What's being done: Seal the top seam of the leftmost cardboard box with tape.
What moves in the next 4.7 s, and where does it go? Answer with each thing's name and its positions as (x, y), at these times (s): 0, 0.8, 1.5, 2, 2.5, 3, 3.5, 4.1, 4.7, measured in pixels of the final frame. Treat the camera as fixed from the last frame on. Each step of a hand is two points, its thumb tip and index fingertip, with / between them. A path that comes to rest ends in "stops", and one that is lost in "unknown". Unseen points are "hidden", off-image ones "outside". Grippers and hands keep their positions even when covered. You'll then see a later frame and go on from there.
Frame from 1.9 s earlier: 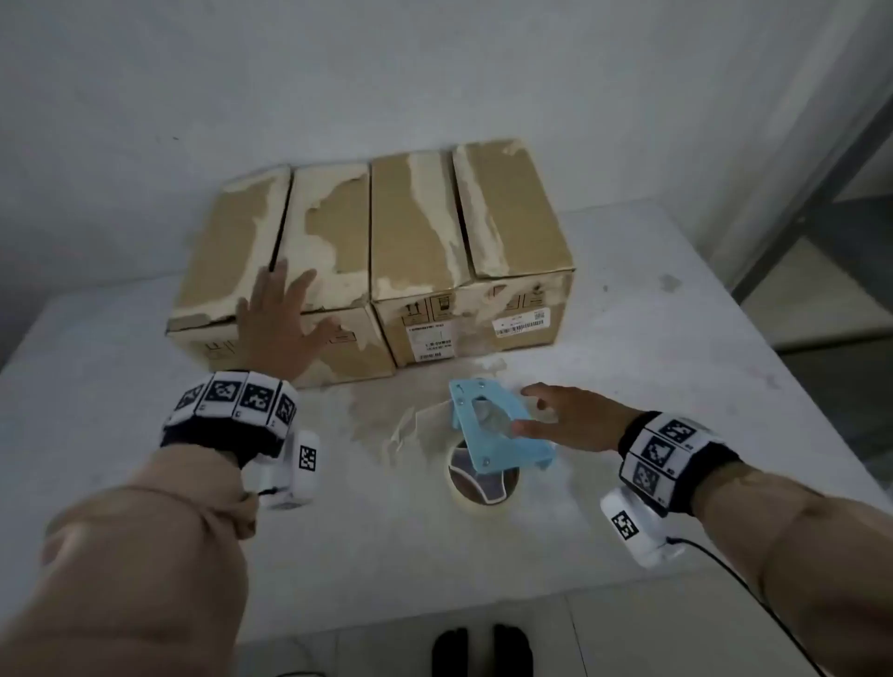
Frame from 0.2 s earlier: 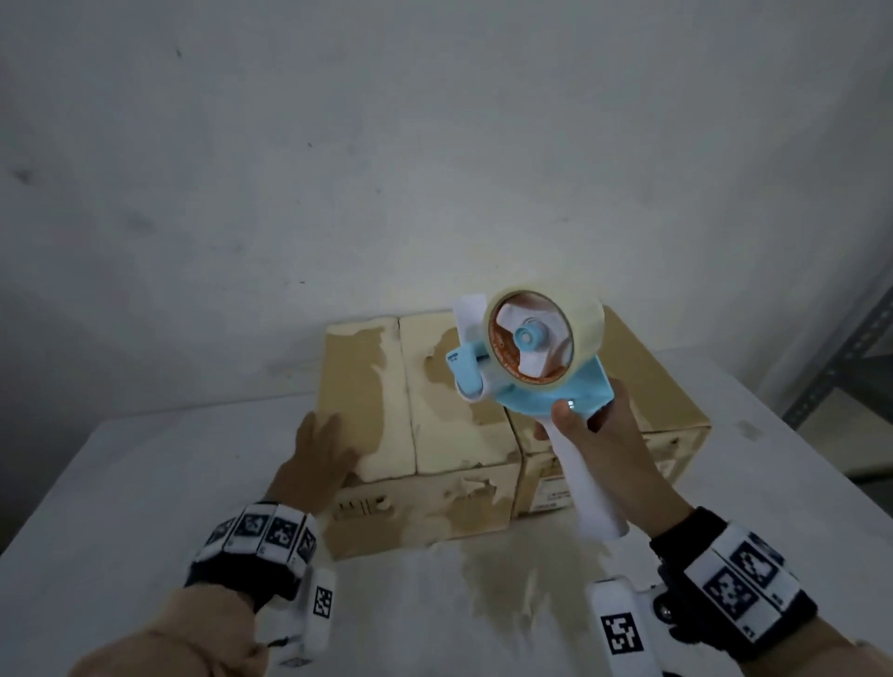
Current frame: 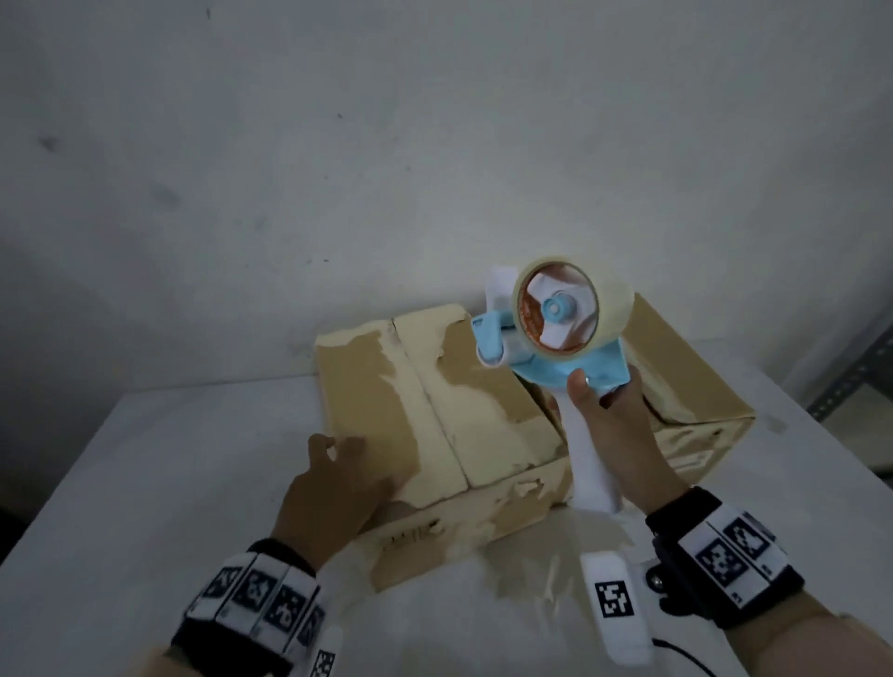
blue tape dispenser with clear tape roll: (558, 335) (538, 333) (492, 347) (492, 356) (519, 344) (496, 363) (468, 366) (452, 384) (397, 395)
cardboard box with wide torn patches on top: (435, 433) (433, 457) (476, 552) (469, 554) stops
left hand: (401, 526)/(377, 482) (355, 375)/(325, 340) (381, 497)/(325, 461) (387, 375)/(418, 394) (428, 392)/(439, 393) (414, 405)/(423, 411) (390, 409)/(401, 414) (373, 391)/(369, 400) (367, 407)/(356, 407)
right hand: (572, 367)/(564, 352) (536, 363)/(551, 353) (527, 395)/(557, 354) (521, 407)/(539, 357) (541, 397)/(548, 350) (526, 406)/(528, 347) (512, 411)/(524, 343) (494, 467)/(515, 383) (402, 471)/(459, 398)

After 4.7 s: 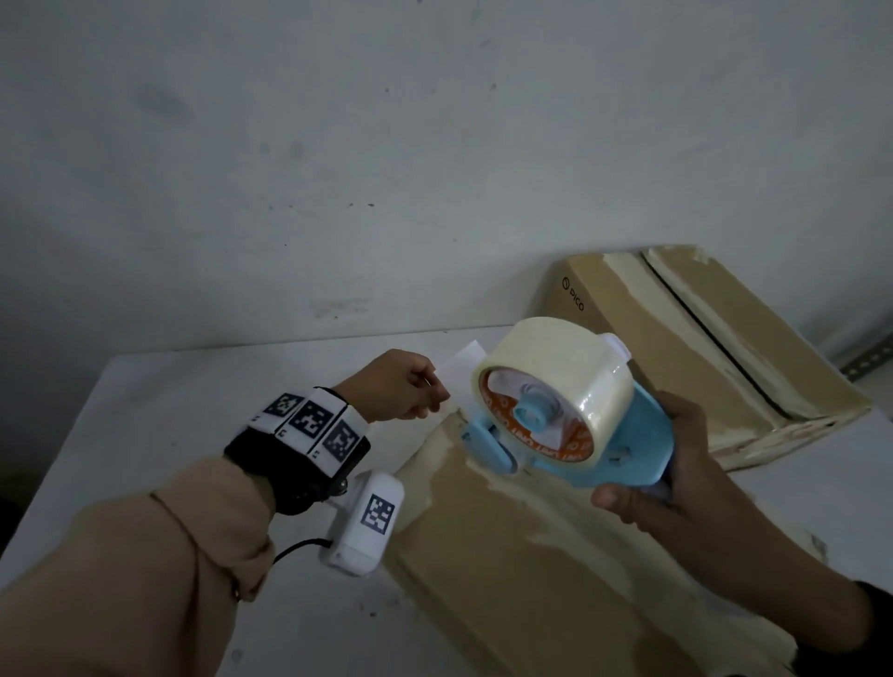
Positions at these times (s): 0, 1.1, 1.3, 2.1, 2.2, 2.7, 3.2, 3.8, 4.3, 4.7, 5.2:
blue tape dispenser with clear tape roll: (558, 408) (534, 402) (540, 401) (539, 407) (524, 390) (457, 355) (467, 360) (644, 475) (672, 495) (654, 476) (879, 673)
left hand: (445, 392)/(438, 395) (445, 422)/(446, 425) (464, 430)/(461, 447) (452, 446)/(455, 461) (459, 419)/(447, 445) (395, 385)/(400, 380) (402, 395)/(410, 360) (439, 410)/(430, 370) (531, 502)/(512, 432) (496, 456)/(495, 417) (498, 456)/(499, 414)
right hand: (618, 532)/(630, 410) (590, 500)/(616, 405) (594, 496)/(620, 403) (585, 492)/(601, 388) (564, 479)/(586, 393) (487, 410)/(522, 348) (495, 418)/(535, 361) (660, 554)/(690, 461) (712, 590)/(697, 460) (676, 561)/(689, 456) outside

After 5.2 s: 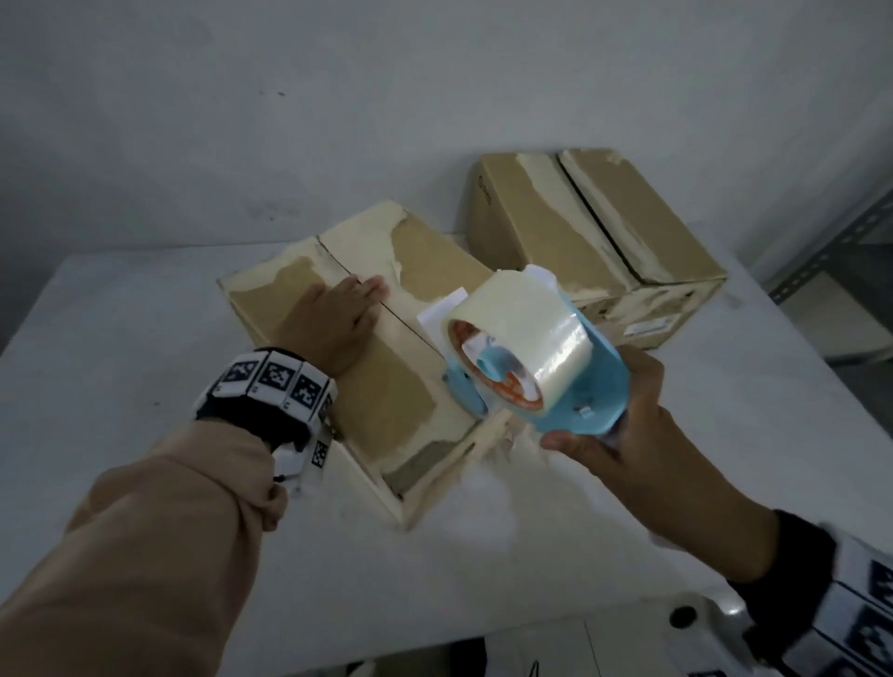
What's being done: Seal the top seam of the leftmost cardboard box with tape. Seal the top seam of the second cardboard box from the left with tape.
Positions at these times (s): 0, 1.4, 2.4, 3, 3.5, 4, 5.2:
blue tape dispenser with clear tape roll: (527, 355) (639, 441) (634, 441) (590, 423) (591, 404) stops
cardboard box with wide torn patches on top: (384, 349) (403, 338) (413, 309) (405, 322) (409, 316) stops
left hand: (373, 304)/(385, 278) (515, 442)/(490, 377) (463, 372)/(430, 369) (450, 393)/(423, 383) (389, 297)/(390, 267) (399, 264)/(414, 236) (400, 317)/(416, 294)
right hand: (544, 446)/(598, 357) (651, 509)/(697, 439) (636, 495)/(702, 424) (638, 461)/(640, 414) (397, 393)/(402, 370) (408, 404)/(397, 360) (406, 384)/(402, 355)

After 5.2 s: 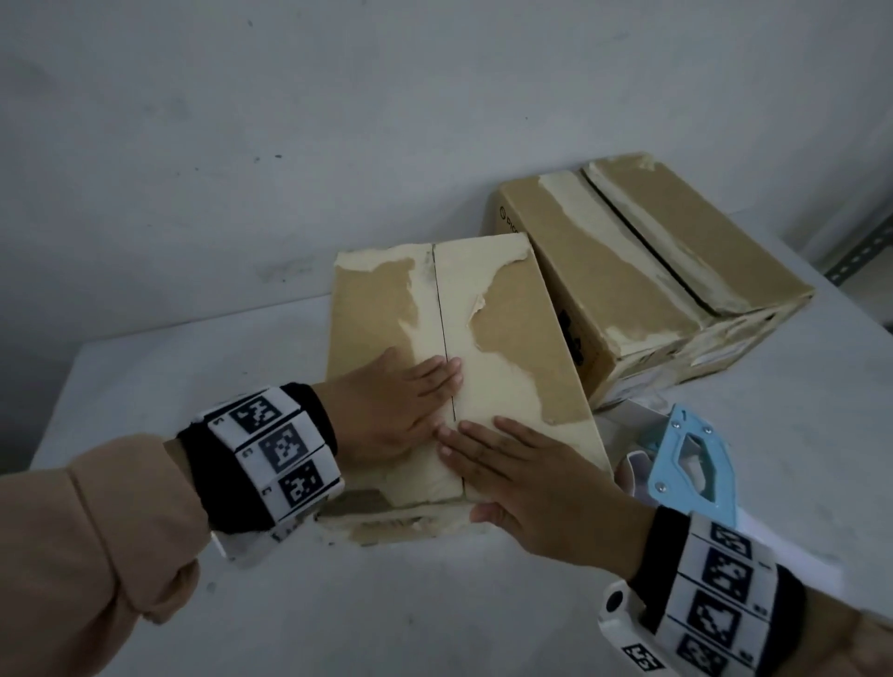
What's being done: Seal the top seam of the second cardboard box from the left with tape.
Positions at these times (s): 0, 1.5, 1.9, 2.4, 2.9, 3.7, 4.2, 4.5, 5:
blue tape dispenser with clear tape roll: (678, 469) (678, 469) (680, 493) (781, 425) (605, 315) (431, 302) (425, 302) (421, 311) (412, 329)
cardboard box with wide torn patches on top: (449, 377) (419, 358) (423, 358) (423, 358) (429, 373) (413, 404) stops
left hand: (452, 414)/(457, 365) (420, 444)/(399, 397) (425, 447)/(398, 404) (345, 377)/(267, 347) (363, 395)/(308, 382) (316, 367)/(351, 393) (363, 373)/(382, 380) (362, 374)/(380, 381) (342, 400)/(358, 406)
right hand: (468, 486)/(452, 441) (667, 517)/(699, 436) (686, 557)/(705, 455) outside/(758, 424) (683, 365)/(602, 361) (508, 336)/(499, 291) (505, 334)/(488, 278) (514, 331)/(490, 255) (508, 362)/(486, 276)

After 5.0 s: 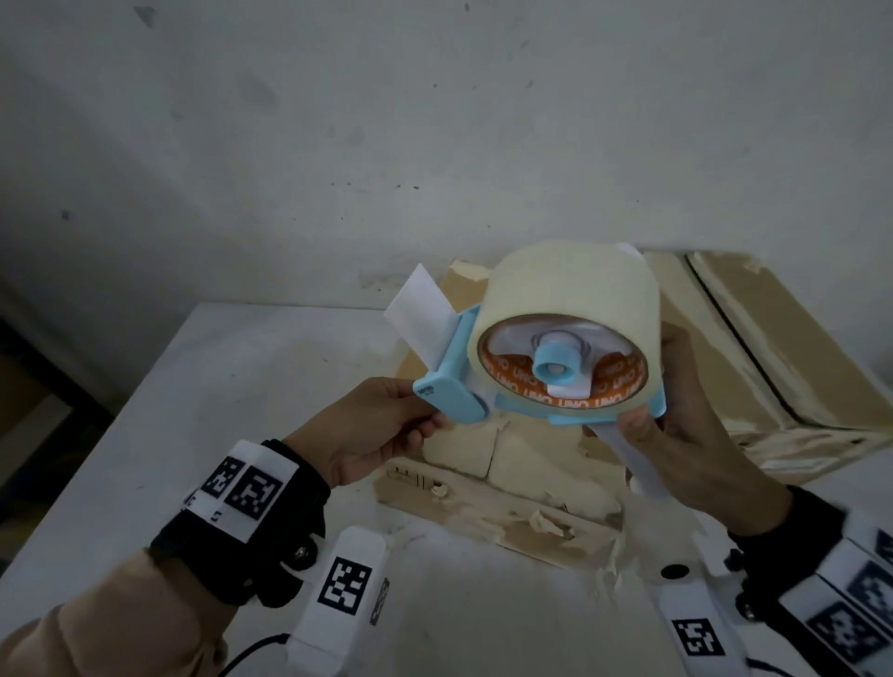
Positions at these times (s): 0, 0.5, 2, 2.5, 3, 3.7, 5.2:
blue tape dispenser with clear tape roll: (555, 349) (578, 378) (459, 414) (432, 420) (421, 419) (427, 425) (817, 563)
left hand: (438, 401)/(456, 409) (402, 386)/(405, 405) (358, 409)/(354, 428) (349, 418)/(351, 435) (367, 427)/(366, 448) (363, 440)/(377, 453) (456, 434)/(422, 392)
right hand: (635, 395)/(613, 324) (657, 421)/(640, 341) (523, 474)/(536, 380) (497, 473)/(511, 381) (495, 471)/(513, 380) (476, 480)/(506, 381) (845, 608)/(824, 469)

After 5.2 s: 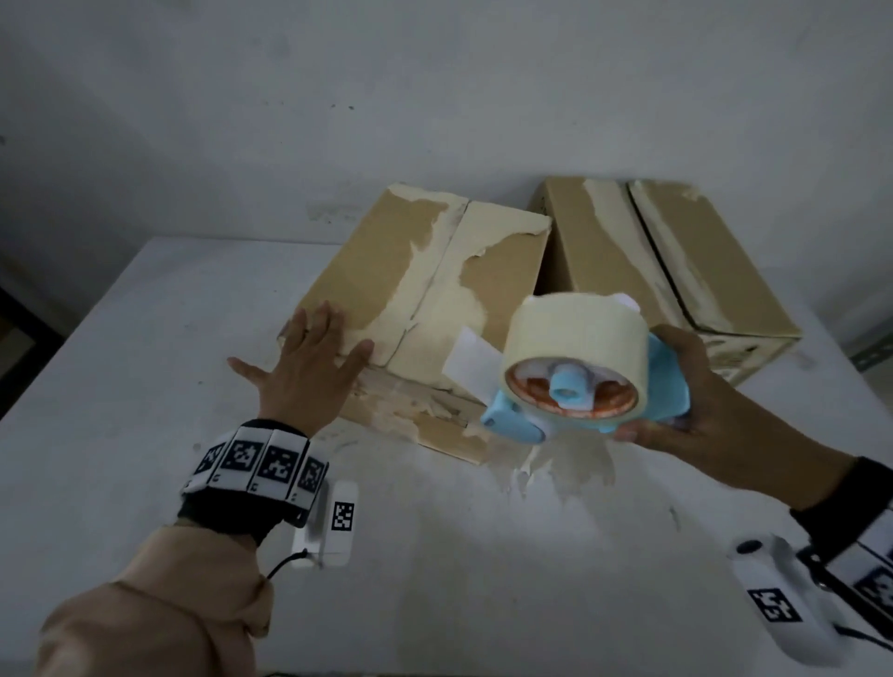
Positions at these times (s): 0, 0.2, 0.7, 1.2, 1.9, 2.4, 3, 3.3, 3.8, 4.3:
blue tape dispenser with clear tape roll: (578, 371) (612, 388) (634, 423) (569, 468) (471, 454) stops
left hand: (367, 336)/(342, 301) (371, 338)/(340, 301) (392, 350)/(337, 301) (385, 353)/(342, 301) (372, 349)/(388, 317) (375, 361)/(379, 339) (323, 356)/(340, 330) (293, 356)/(318, 325) (284, 388)/(306, 348) (281, 386)/(301, 331)
right hand: (633, 432)/(643, 325) (659, 452)/(666, 346) (676, 492)/(679, 400) (584, 536)/(611, 461) (460, 370)/(469, 354) (385, 364)/(428, 346) (457, 383)/(466, 342) (482, 386)/(490, 353) (477, 386)/(486, 354) (488, 421)/(490, 352)

